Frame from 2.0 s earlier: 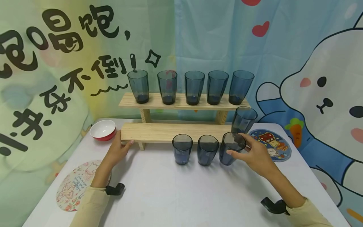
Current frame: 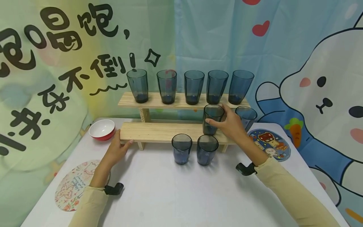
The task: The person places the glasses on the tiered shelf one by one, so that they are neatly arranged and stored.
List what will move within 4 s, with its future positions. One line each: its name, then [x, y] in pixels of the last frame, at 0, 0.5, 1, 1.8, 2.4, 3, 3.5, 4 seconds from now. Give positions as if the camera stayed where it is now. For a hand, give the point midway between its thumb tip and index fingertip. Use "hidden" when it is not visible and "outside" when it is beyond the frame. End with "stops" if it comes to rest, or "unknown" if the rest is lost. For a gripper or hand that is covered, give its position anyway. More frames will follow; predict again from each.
dark blue translucent glass: [206, 150] [206, 150] [207, 149] [206, 150] [206, 124] [187, 116] [183, 118] [182, 119]
right hand: [218, 110] [217, 127] [210, 141] [209, 142] [209, 115] [191, 107] [186, 109] [186, 108]

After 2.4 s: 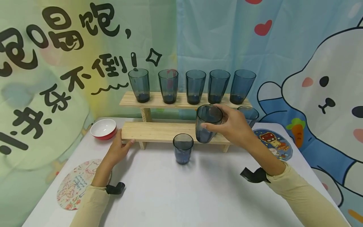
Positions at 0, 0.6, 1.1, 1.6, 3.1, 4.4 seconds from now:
dark blue translucent glass: [208, 124] [188, 115] [184, 118] stops
dark blue translucent glass: [183, 149] [183, 149] [183, 149] [183, 149] [183, 149] [159, 133]
right hand: [211, 115] [192, 107] [188, 109] [187, 108] [186, 141] [161, 126]

